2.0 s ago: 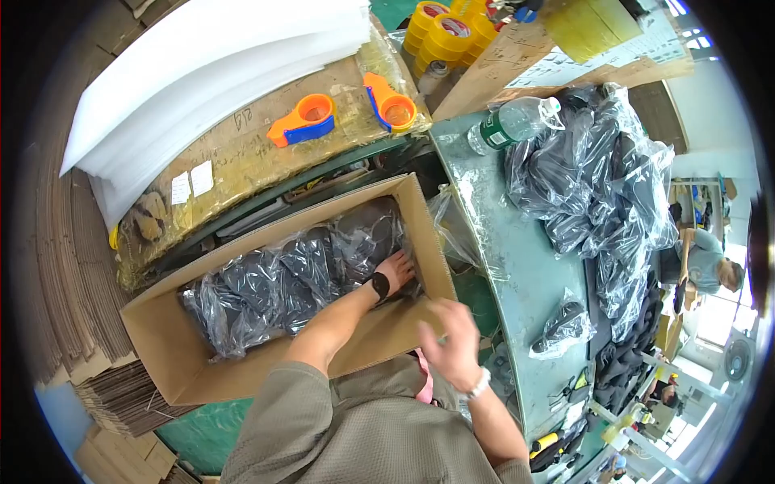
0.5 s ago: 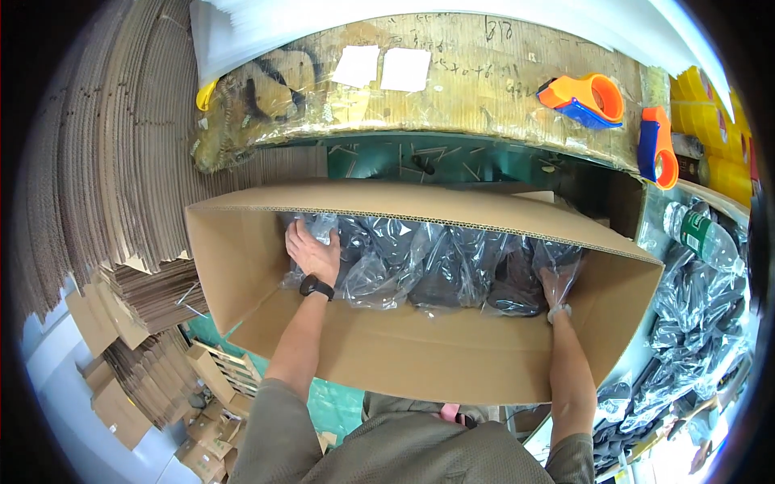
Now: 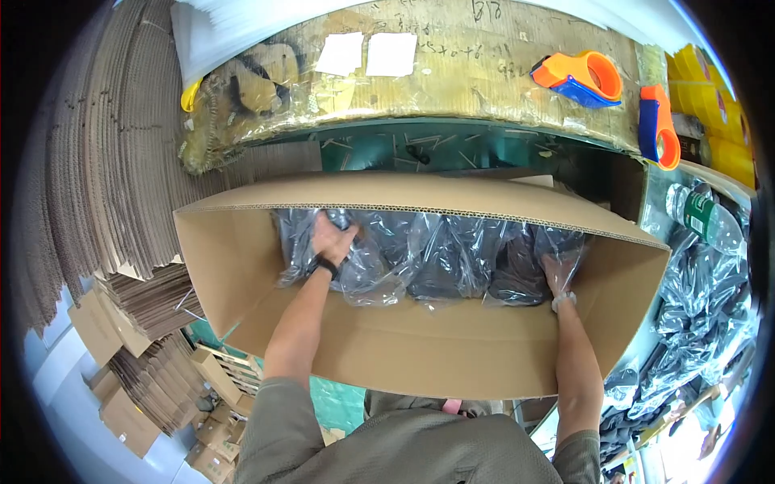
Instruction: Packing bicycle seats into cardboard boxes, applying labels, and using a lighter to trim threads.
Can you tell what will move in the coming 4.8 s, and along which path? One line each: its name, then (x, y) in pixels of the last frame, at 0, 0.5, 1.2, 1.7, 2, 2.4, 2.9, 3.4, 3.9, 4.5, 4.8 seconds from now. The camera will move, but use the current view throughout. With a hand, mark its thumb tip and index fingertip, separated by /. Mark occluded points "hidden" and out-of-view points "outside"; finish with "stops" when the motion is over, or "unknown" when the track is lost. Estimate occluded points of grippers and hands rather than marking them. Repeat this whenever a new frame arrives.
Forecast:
black bicycle seat in plastic bag: (528, 266) (508, 269) (503, 264) (504, 261) (518, 266) (507, 266) (475, 264) stops
left hand: (353, 226)/(328, 216) (385, 233)/(354, 221) (502, 281)/(501, 237) (487, 283)/(477, 235) (495, 308)/(498, 269) (320, 67)/(301, 55) (347, 71)/(322, 55) (342, 70)/(315, 51) (332, 72)/(310, 50) (330, 71)/(305, 47) (333, 68)/(323, 40)
right hand: (538, 259)/(542, 262) (524, 258)/(531, 251) (514, 257)/(535, 249) (512, 257)/(535, 251) (529, 279)/(550, 262) (436, 301)/(445, 256) (405, 91)/(417, 78) (402, 65)/(415, 40) stops

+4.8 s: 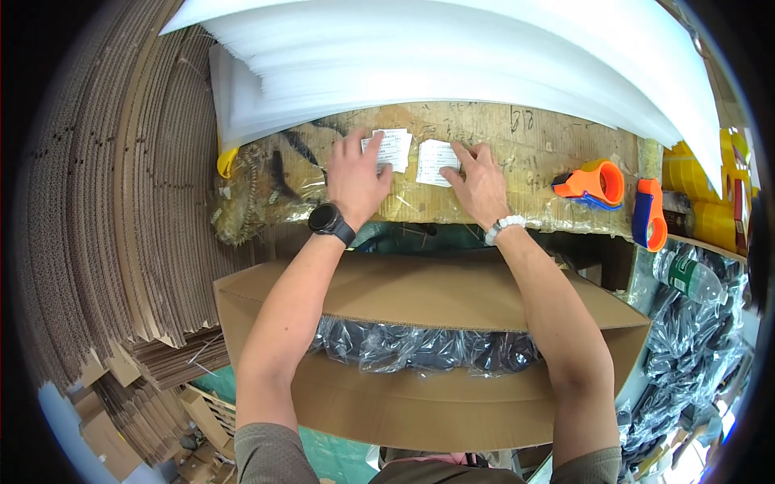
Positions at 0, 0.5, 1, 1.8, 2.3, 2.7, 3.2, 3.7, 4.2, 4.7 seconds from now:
small bunch of white labels: (390, 149) (388, 150) (377, 143) (413, 164) (402, 166) (407, 179) (387, 170) (466, 366) (484, 467) outside
white printed label: (437, 163) (437, 163) (437, 163) (444, 159) (440, 161) (444, 160) (451, 158) (505, 347) (513, 477) outside
left hand: (385, 166)/(378, 135) (391, 178)/(382, 152) (399, 176)/(387, 148) (408, 159)/(408, 161) (395, 156)/(389, 148) (402, 169)/(401, 162) (381, 162)/(385, 157) (481, 336)/(496, 308) (499, 460)/(503, 454) outside
right hand: (448, 171)/(457, 144) (447, 171)/(455, 146) (446, 172)/(454, 145) (444, 169)/(447, 150) (448, 171)/(454, 144) (445, 170)/(460, 141) (455, 162)/(461, 147) (510, 365)/(524, 343) (517, 481)/(517, 473) outside

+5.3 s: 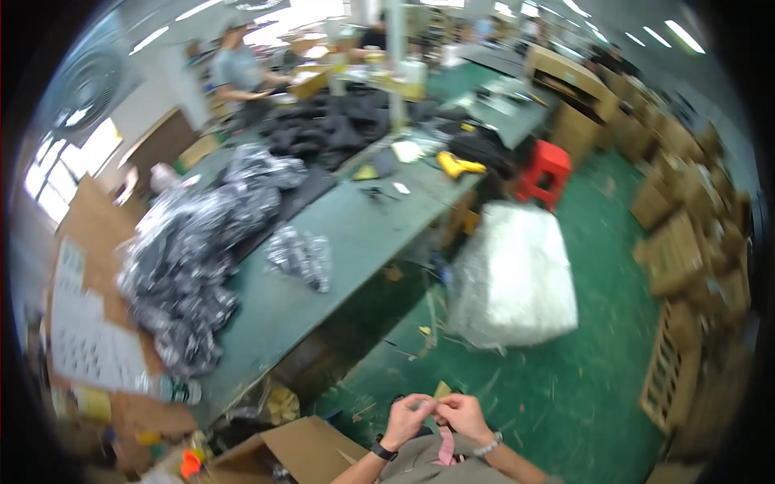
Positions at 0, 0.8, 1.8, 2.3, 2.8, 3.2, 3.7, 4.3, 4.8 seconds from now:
small bunch of white labels: (415, 407) hidden (637, 351) (674, 327) (694, 325) (697, 319) (678, 320) stops
white printed label: (441, 392) (565, 391) (680, 340) (700, 335) (717, 320) (706, 319) (684, 312) stops
yellow label backing paper: hidden hidden hidden (676, 355) (674, 342) (672, 335) (671, 328) (667, 327) (674, 324)
left hand: (431, 403)/(432, 402) (527, 397)/(523, 394) (643, 359)/(638, 364) (676, 335)/(673, 338) (696, 329)/(693, 334) (700, 317)/(696, 322) (680, 321)/(678, 324) stops
right hand: (437, 405)/(433, 406) (530, 395)/(527, 397) (644, 363)/(642, 363) (677, 362)/(678, 364) (697, 338)/(699, 338) (693, 334)/(690, 336) (673, 324)/(671, 326) stops

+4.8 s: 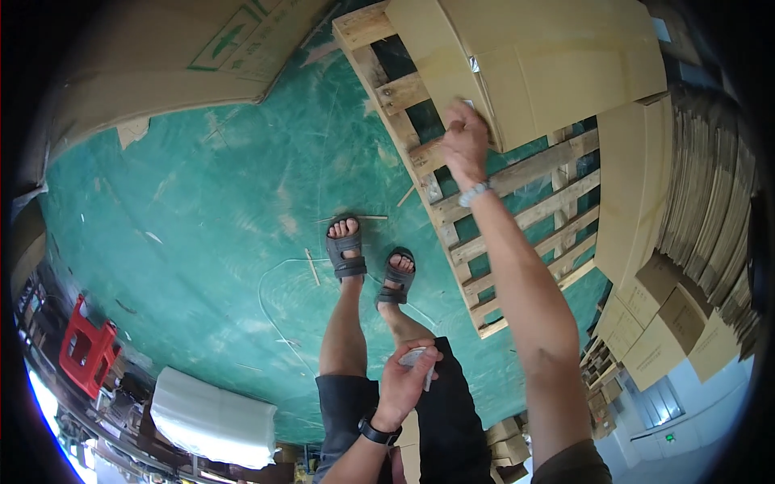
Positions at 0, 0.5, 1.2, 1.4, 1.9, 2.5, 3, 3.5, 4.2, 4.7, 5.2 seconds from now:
small bunch of white labels: (418, 361) (402, 367) (524, 410) (564, 422) (590, 433) (591, 426) (568, 446) (561, 451) (624, 393) (637, 330) (640, 271)
white printed label: (467, 106) (489, 121) hidden hidden hidden hidden hidden hidden hidden hidden hidden
white printed label: hidden hidden (605, 393) (601, 420) (599, 443) (577, 451) (546, 473) (540, 476) (617, 414) (628, 330) (623, 285)
yellow label backing paper: (463, 234) (472, 340) (577, 393) (566, 423) (572, 449) hidden hidden hidden hidden hidden hidden
yellow label backing paper: hidden hidden hidden hidden (584, 431) (574, 433) (544, 454) (539, 457) (563, 434) (614, 332) (607, 283)
left hand: (435, 351)/(435, 344) (416, 363)/(408, 341) (540, 406)/(528, 400) (569, 424)/(561, 415) (583, 437)/(580, 434) (580, 431)/(578, 429) (557, 449)/(555, 449) (553, 453)/(553, 454) (617, 398)/(616, 395) (640, 315)/(640, 313) (632, 278)/(630, 270)
right hand: (455, 116)/(451, 115) (442, 338)/(435, 332) (572, 389)/(563, 388) (571, 417)/(565, 414) (584, 445)/(581, 441) (577, 444)/(576, 440) (556, 460)/(553, 459) (550, 463)/(547, 460) (564, 428)/(565, 424) (621, 322)/(615, 320) (615, 277)/(607, 274)

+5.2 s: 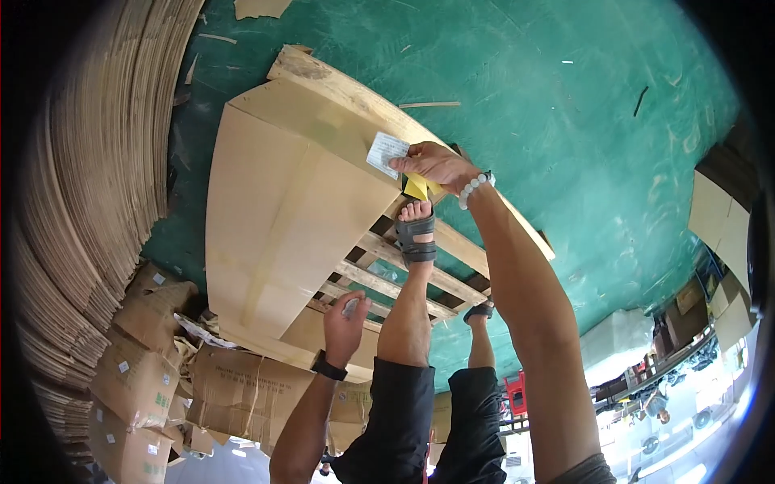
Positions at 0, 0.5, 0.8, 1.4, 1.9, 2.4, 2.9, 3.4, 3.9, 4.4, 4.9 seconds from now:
small bunch of white labels: (350, 309) (358, 307) (360, 310) (398, 367) (550, 462) (610, 451) (647, 438) (669, 419) (682, 406) (691, 396) (696, 389)
white printed label: (387, 154) (386, 161) (387, 162) (403, 180) hidden hidden hidden hidden hidden hidden hidden
yellow label backing paper: (417, 186) (414, 171) (401, 153) (435, 327) (561, 459) hidden hidden hidden hidden (683, 402) (691, 390)
left hand: (368, 301)/(363, 294) (374, 301)/(371, 293) (375, 304)/(371, 296) (417, 354)/(419, 339) (551, 463)/(557, 454) (603, 461)/(603, 455) (643, 443)/(642, 438) (672, 425)/(673, 420) (682, 406)/(682, 401) (690, 398)/(689, 395) (694, 391)/(698, 386)
right hand: (390, 160)/(400, 170) (391, 136)/(396, 142) (398, 120)/(390, 123) (446, 289)/(443, 290) (596, 444)/(582, 443) (615, 446)/(614, 441) (640, 419)/(640, 413) (655, 407)/(651, 402) (678, 400)/(677, 397) (687, 399)/(687, 397) (694, 390)/(694, 388)

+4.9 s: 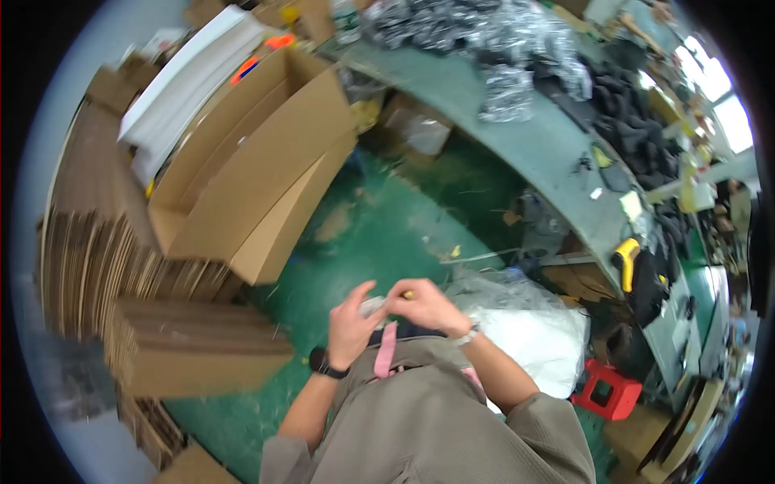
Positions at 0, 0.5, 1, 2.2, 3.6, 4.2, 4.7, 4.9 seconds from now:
small bunch of white labels: (372, 306) (361, 279) (351, 277) (350, 279) (254, 328) (259, 314) (264, 304) (265, 300)
white printed label: hidden (375, 275) (373, 266) (379, 265) (249, 321) (254, 288) (255, 289) (262, 287)
yellow label backing paper: (408, 294) (407, 269) hidden hidden hidden hidden hidden hidden
yellow label backing paper: hidden hidden (375, 265) (381, 264) (317, 279) (284, 305) (278, 300) (277, 298)
left hand: (384, 308)/(366, 286) (370, 281)/(363, 274) (371, 272)/(371, 275) (369, 274)/(371, 276) (252, 321)/(254, 322) (258, 291)/(258, 291) (261, 295)/(261, 293) (264, 294)/(267, 293)
right hand: (385, 307)/(385, 307) (390, 273)/(389, 275) (374, 275)/(372, 276) (375, 278)/(382, 283) (324, 268)/(324, 272) (282, 297)/(283, 299) (275, 291)/(277, 294) (275, 291)/(276, 293)

